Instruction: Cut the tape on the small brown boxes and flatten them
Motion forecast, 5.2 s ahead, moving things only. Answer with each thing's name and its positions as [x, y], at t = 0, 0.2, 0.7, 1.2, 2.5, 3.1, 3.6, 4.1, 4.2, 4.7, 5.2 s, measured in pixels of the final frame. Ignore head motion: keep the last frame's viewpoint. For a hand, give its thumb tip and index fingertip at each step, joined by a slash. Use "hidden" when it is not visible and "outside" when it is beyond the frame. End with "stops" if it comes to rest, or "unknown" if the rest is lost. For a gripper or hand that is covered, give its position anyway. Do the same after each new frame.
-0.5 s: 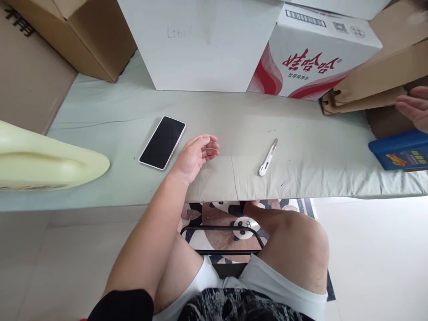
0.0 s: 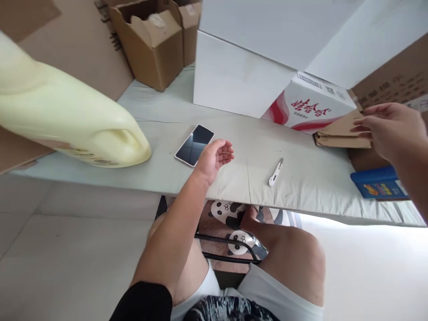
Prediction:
small brown cardboard box: [150, 46] [150, 46] [156, 59] [181, 50] [248, 168] [246, 165] [248, 161] [267, 136] [273, 134] [255, 151] [241, 148]
left hand: [224, 140]/[229, 146] [209, 135]/[214, 141] [185, 133]/[192, 141] [179, 132]/[186, 134] [232, 141]/[229, 140] [244, 145]/[241, 128] [242, 138]/[243, 136] [232, 127]/[238, 144] [247, 138]/[245, 158] [238, 150]/[230, 142] [248, 150]/[248, 140]
right hand: [348, 126]/[360, 116] [264, 110]/[264, 98] [141, 63]/[144, 58] [188, 22]/[187, 17] [299, 195]/[296, 185] [286, 177]/[302, 152] [289, 170]/[280, 161] [317, 186]/[326, 154] [314, 190]/[321, 156] [284, 179]/[280, 167] [278, 168]/[276, 164]

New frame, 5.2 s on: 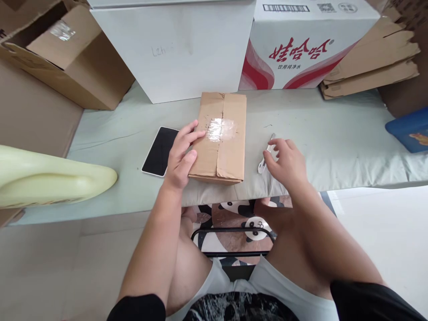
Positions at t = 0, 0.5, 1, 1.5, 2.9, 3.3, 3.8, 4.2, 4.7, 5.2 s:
small brown cardboard box: [219, 138] [241, 153] [247, 157] stops
white utility knife: [266, 155] [270, 147] [357, 122] [308, 181] [295, 171] [293, 174] [302, 180] [304, 179] [311, 186] [315, 187]
left hand: [197, 153]/[206, 134] [233, 184]/[235, 161] [239, 192]/[240, 166] [243, 195]/[244, 168] [242, 190]/[245, 167] stops
right hand: [264, 152]/[265, 146] [268, 146]/[262, 144] [349, 120]/[332, 129] [266, 158]/[268, 158] [259, 154]/[260, 154] [259, 158]/[258, 157] [267, 163]/[265, 164] [265, 163]/[262, 164] [271, 168]/[270, 173] [270, 170]/[268, 177]

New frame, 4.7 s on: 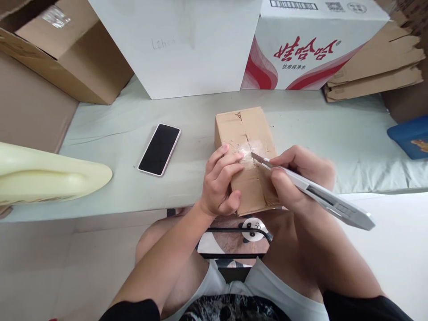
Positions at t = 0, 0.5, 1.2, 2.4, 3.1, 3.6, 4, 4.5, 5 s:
small brown cardboard box: [248, 160] [249, 161] [250, 158] [209, 133] [215, 129] [233, 124] [237, 126] [225, 160] [219, 152]
white utility knife: [316, 193] [320, 194] [354, 209] [261, 163] stops
left hand: [242, 193]/[246, 169] [241, 193]/[245, 170] [239, 193]/[240, 171] [190, 161]/[195, 142] [218, 170]/[203, 147] [214, 157]/[202, 153] [213, 163]/[214, 163] unknown
right hand: [274, 172]/[273, 177] [273, 174]/[270, 181] [314, 184]/[312, 188] [261, 157]/[252, 147] [262, 149]/[254, 141] [260, 153]/[261, 139] [292, 136]/[277, 141] [297, 145]/[276, 145] [265, 153]/[274, 156]

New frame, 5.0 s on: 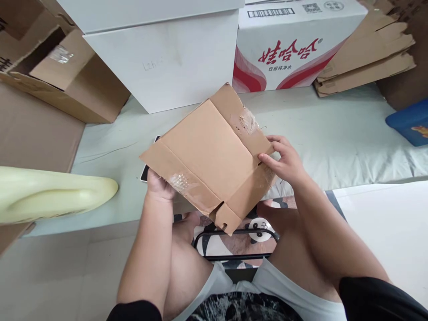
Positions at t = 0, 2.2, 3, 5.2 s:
small brown cardboard box: [213, 159] [337, 59] stops
small brown cardboard box: [74, 76] [74, 76] [86, 87] [230, 158]
left hand: [158, 149]/[169, 149] [126, 158]/[138, 163] [90, 175]/[93, 180] [185, 153]/[167, 137]
right hand: [257, 156]/[267, 158] [342, 61]/[339, 59] [55, 116]/[53, 106] [277, 170]/[261, 146]

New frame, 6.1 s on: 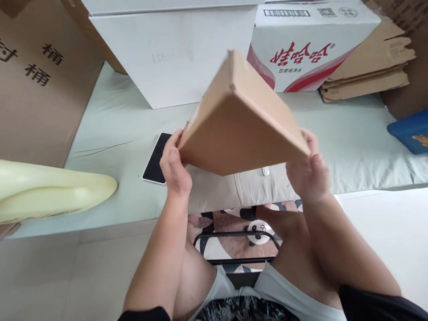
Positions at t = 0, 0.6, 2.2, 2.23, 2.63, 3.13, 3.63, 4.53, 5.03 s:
small brown cardboard box: [239, 120] [257, 138] [237, 167] [236, 168] [225, 171] [223, 172] [220, 172] [224, 174] [223, 176]
white utility knife: [265, 170] hidden hidden hidden [289, 193] [288, 194] [282, 194] [293, 171] [296, 170]
left hand: [169, 139]/[183, 135] [212, 156]/[224, 167] [222, 172]/[236, 160] stops
right hand: [308, 158]/[285, 130] [276, 171]/[264, 162] unknown

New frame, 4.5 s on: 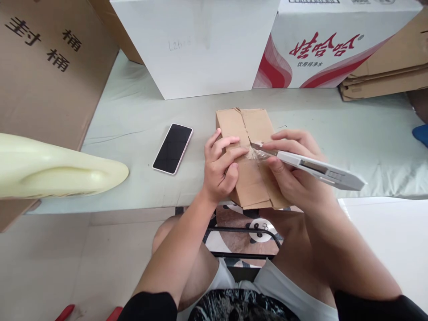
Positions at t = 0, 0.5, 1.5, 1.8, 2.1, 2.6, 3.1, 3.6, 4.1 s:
small brown cardboard box: [249, 159] [250, 159] [251, 159] [251, 159] [249, 159] [251, 159] [252, 158] [253, 157] [262, 136]
white utility knife: [311, 167] [314, 165] [329, 163] [331, 166] [333, 164] [346, 155] [308, 150] [283, 145] hidden
left hand: [235, 163]/[247, 152] [236, 162]/[248, 152] [237, 163]/[249, 153] [236, 163]/[249, 152] [234, 163]/[247, 152] [234, 163]/[247, 151] [224, 164]/[241, 153] [225, 163]/[240, 152] [225, 161]/[236, 142]
right hand: [266, 156]/[260, 150] [268, 157]/[262, 153] [273, 161]/[269, 162] [273, 163]/[268, 163] [274, 162]/[272, 159] [285, 163]/[279, 164] [291, 143]/[290, 137] [292, 151]/[285, 137] [290, 160]/[293, 143]

